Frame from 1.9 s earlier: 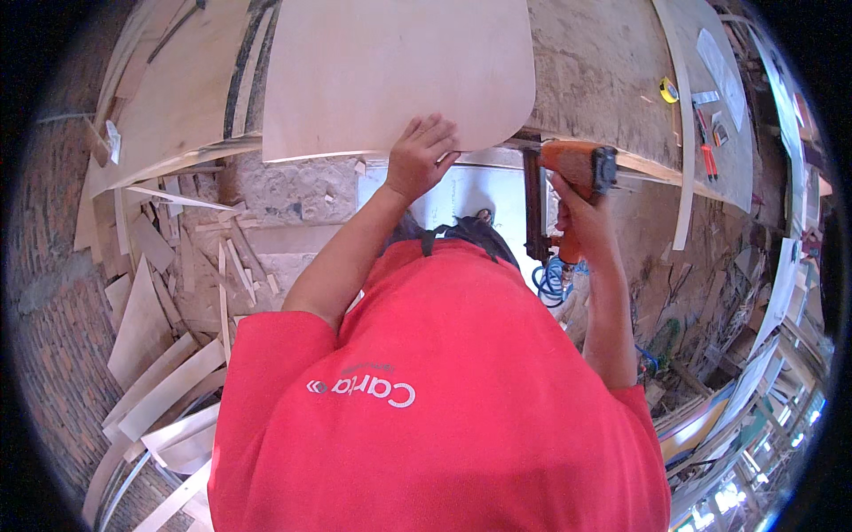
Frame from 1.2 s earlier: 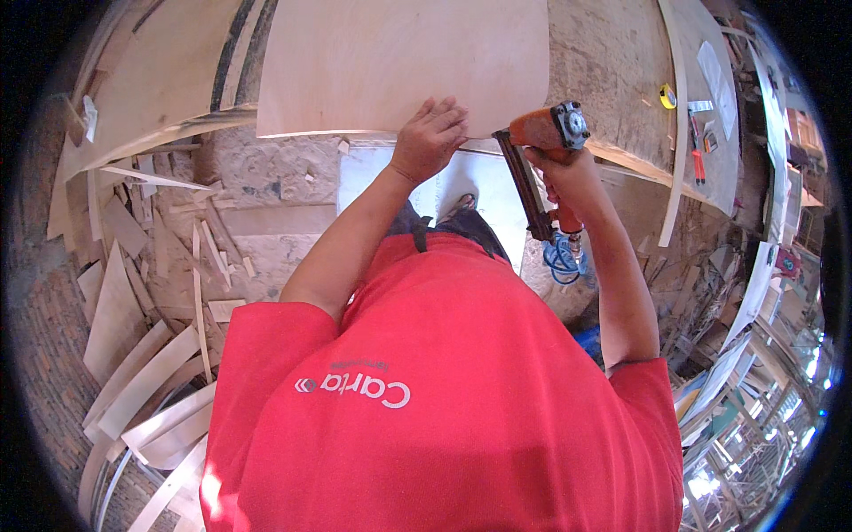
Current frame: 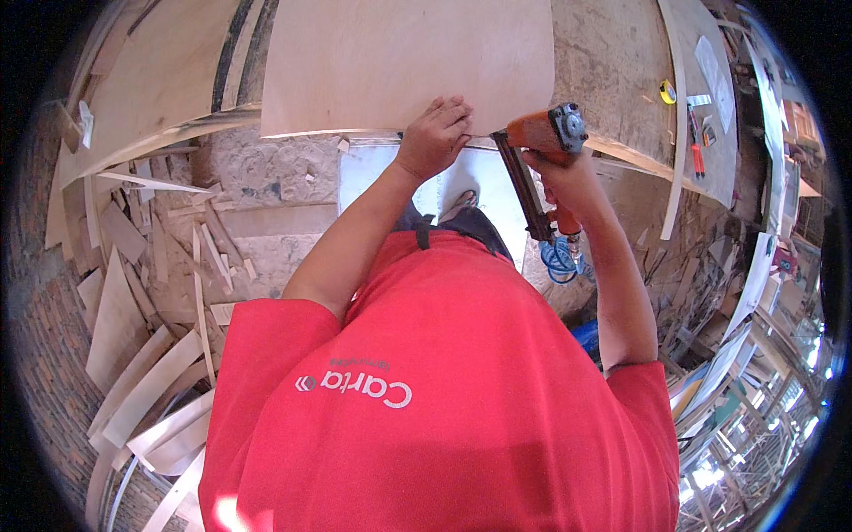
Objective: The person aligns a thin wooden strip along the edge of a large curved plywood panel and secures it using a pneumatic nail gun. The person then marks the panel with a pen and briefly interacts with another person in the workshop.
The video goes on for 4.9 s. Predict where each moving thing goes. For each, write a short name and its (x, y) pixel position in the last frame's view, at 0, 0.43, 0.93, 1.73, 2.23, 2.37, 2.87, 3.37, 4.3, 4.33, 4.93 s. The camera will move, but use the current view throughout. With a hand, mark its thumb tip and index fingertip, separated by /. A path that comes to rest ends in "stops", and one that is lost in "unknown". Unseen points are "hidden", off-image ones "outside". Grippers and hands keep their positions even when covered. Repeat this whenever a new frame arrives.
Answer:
large curved plywood panel: (409, 49) (410, 49) (411, 52) (408, 53) (407, 53) (408, 55) (406, 52) (402, 52) (399, 43) (399, 43) (401, 16)
orange pneumatic nail gun: (545, 152) (548, 152) (542, 152) (539, 149) (530, 149) (531, 148) (529, 147) (508, 141) (479, 125) (478, 127) (464, 116)
left hand: (467, 135)/(470, 120) (479, 137)/(475, 121) (479, 136)/(475, 123) (453, 139)/(455, 113) (431, 132)/(430, 115) (430, 130)/(430, 115) (428, 131)/(429, 116) (386, 132)/(387, 118) (391, 131)/(389, 115) (391, 132)/(388, 115) (322, 121)/(321, 129)
right hand: (526, 156)/(534, 157) (528, 157)/(538, 159) (523, 158)/(530, 151) (519, 156)/(525, 142) (511, 159)/(514, 148) (512, 159)/(515, 146) (510, 154)/(516, 148) (490, 147)/(499, 140) (465, 140)/(470, 122) (465, 140)/(471, 122) (452, 134)/(451, 112)

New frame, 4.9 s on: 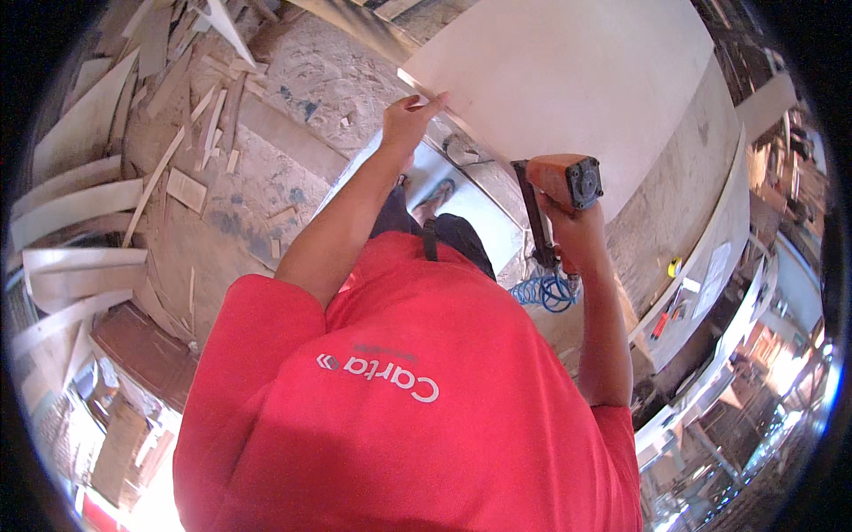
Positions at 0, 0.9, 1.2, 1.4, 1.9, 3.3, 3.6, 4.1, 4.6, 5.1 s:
large curved plywood panel: (570, 82) (573, 67) (565, 56) (562, 49) (551, 29) (618, 59) (612, 69) (640, 67) (640, 71) (626, 46)
orange pneumatic nail gun: (559, 193) (538, 157) (537, 163) (536, 164) (519, 142) (558, 223) (625, 269) (657, 232) stops
long thin wooden strip: (719, 213) (719, 213) (719, 213) (719, 213) (719, 213) (719, 213) (719, 213) (719, 213) (719, 299) (736, 316)
left hand: (442, 97)/(427, 100) (445, 96)/(440, 98) (450, 102)/(447, 106) (449, 107)/(445, 105) (419, 80)/(413, 77) (394, 79)/(388, 65) (426, 70)/(423, 32) (552, 127)/(558, 91) (561, 124)/(565, 88) (548, 105)/(547, 72)
right hand: (542, 199)/(550, 181) (522, 165)/(527, 151) (519, 167)/(527, 152) (519, 167)/(525, 154) (503, 151)/(513, 131) (550, 226)/(546, 208) (615, 268)/(615, 253) (642, 235)/(654, 231) (586, 354)/(603, 369) (626, 328)/(643, 331)

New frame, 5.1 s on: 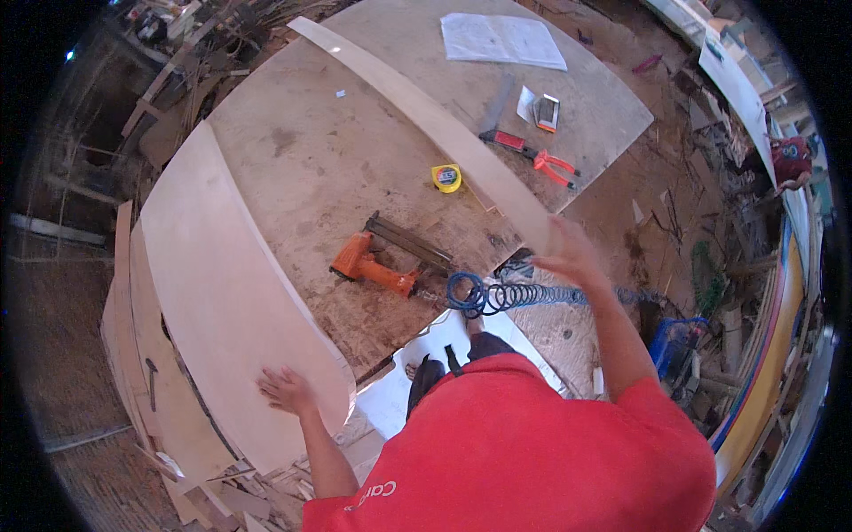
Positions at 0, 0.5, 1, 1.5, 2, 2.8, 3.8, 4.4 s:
large curved plywood panel: (220, 293) (221, 286) (220, 304) (216, 291) (207, 315) (209, 353) (208, 358) (191, 418)
long thin wooden strip: (429, 117) (363, 108) stops
blue pen: hidden (460, 144) (452, 149) (465, 124) (441, 226) (368, 398) (383, 442) (227, 518)
left hand: (284, 369)/(261, 369) (302, 365)/(278, 369) (309, 366)/(283, 372) (313, 353)/(285, 360) (338, 349)/(303, 342) (292, 462)/(272, 464) (275, 437)/(283, 425) (218, 490)/(228, 458)
right hand: (536, 267)/(556, 217) (494, 186)/(494, 181) (458, 160)/(465, 158) (469, 140)/(476, 136) (451, 222)/(445, 213) (369, 383)/(371, 382) (389, 425)/(387, 416) (222, 494)/(230, 491)

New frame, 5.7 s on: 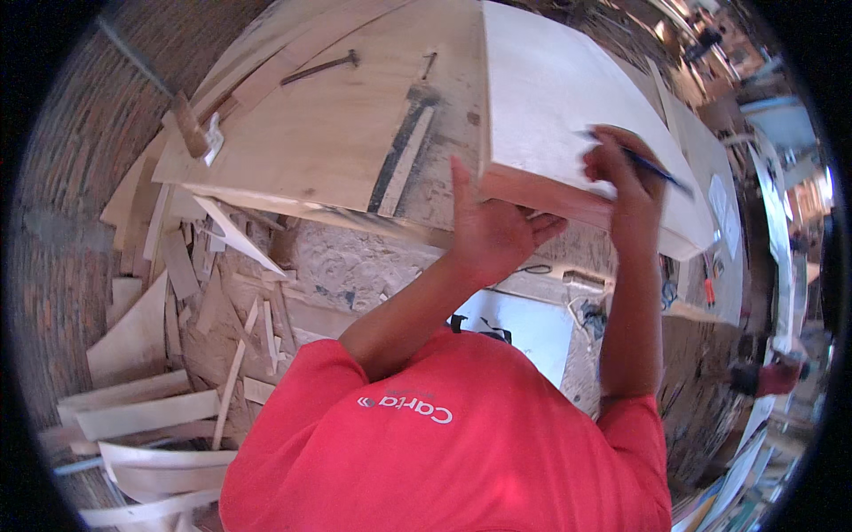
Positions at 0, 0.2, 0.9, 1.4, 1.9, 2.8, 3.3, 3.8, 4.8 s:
large curved plywood panel: (572, 113) (588, 99) (600, 95) (599, 99) (558, 133) (616, 154) (599, 134) (559, 129) (530, 146)
blue pen: (642, 162) (680, 208) (677, 208) (675, 214) (541, 295) (574, 248) (568, 255) (578, 262) (579, 287)
left hand: (445, 158)/(547, 164) (458, 128)/(570, 139) (453, 99)/(580, 115) (457, 105)/(573, 118) (402, 214)/(424, 231) (528, 258)/(518, 224) (534, 241)/(531, 202) (478, 200)/(466, 167) (412, 178)/(383, 162)
right hand: (607, 140)/(593, 132) (664, 173)/(674, 157) (629, 188)/(683, 158) (630, 193)/(679, 164) (525, 296)/(537, 281) (570, 246)/(581, 227) (570, 250)/(570, 237) (579, 253)/(583, 244) (577, 277)/(586, 270)

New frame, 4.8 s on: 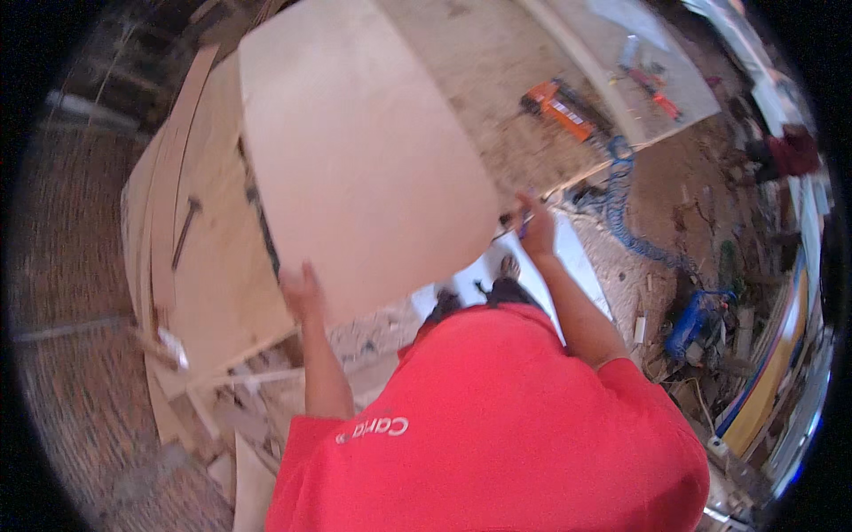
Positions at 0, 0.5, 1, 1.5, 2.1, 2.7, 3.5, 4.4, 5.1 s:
large curved plywood panel: (359, 153) (360, 159) (348, 120) (346, 117) (340, 152) (339, 271) (352, 303) (351, 313) (337, 288)
blue pen: (524, 221) (558, 253) (564, 230) (579, 191) (592, 240) (518, 238) (442, 207) (427, 252) (360, 217)
left hand: (306, 265)/(279, 270) (309, 262)/(280, 269) (366, 294)/(364, 305) (442, 258)/(446, 258) (423, 287)/(428, 279) (404, 456)/(406, 433) (446, 426)/(422, 381) (424, 381)/(418, 350) (395, 374)/(393, 347)
right hand: (515, 214)/(519, 199) (552, 238)/(553, 228) (554, 216)/(555, 211) (567, 179)/(565, 172) (580, 234)/(579, 225) (495, 241)/(487, 233) (425, 243)/(417, 239) (414, 285)/(404, 279) (381, 255)/(378, 254)

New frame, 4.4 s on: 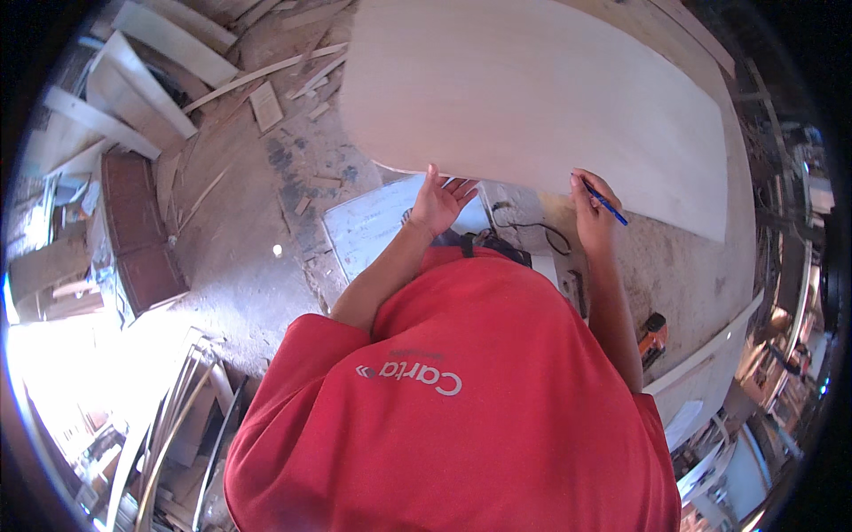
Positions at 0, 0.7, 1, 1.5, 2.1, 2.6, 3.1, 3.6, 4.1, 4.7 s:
large curved plywood panel: (546, 106) (586, 105) (592, 97) (587, 87) (604, 93) (592, 110) (572, 100) (570, 100) (566, 91) (620, 149)
blue pen: (604, 202) (658, 158) (621, 134) (617, 118) (623, 122) (723, 221) (686, 169) (715, 221) hidden hidden
left hand: (428, 162)/(460, 162) (488, 132)/(502, 138) (493, 115)/(508, 129) (499, 106)/(511, 123) (484, 105)/(497, 120) (358, 55)/(372, 80) (330, 50)/(339, 83) (321, 62)/(339, 85) (317, 58)/(334, 79) outside
right hand: (575, 180)/(577, 171) (624, 162)/(621, 159) (597, 150)/(593, 146) (590, 135)/(586, 135) (592, 135)/(588, 129) (702, 209)/(700, 205) (662, 176)/(660, 175) (711, 202)/(709, 195) (687, 269)/(686, 269) (584, 385)/(609, 396)

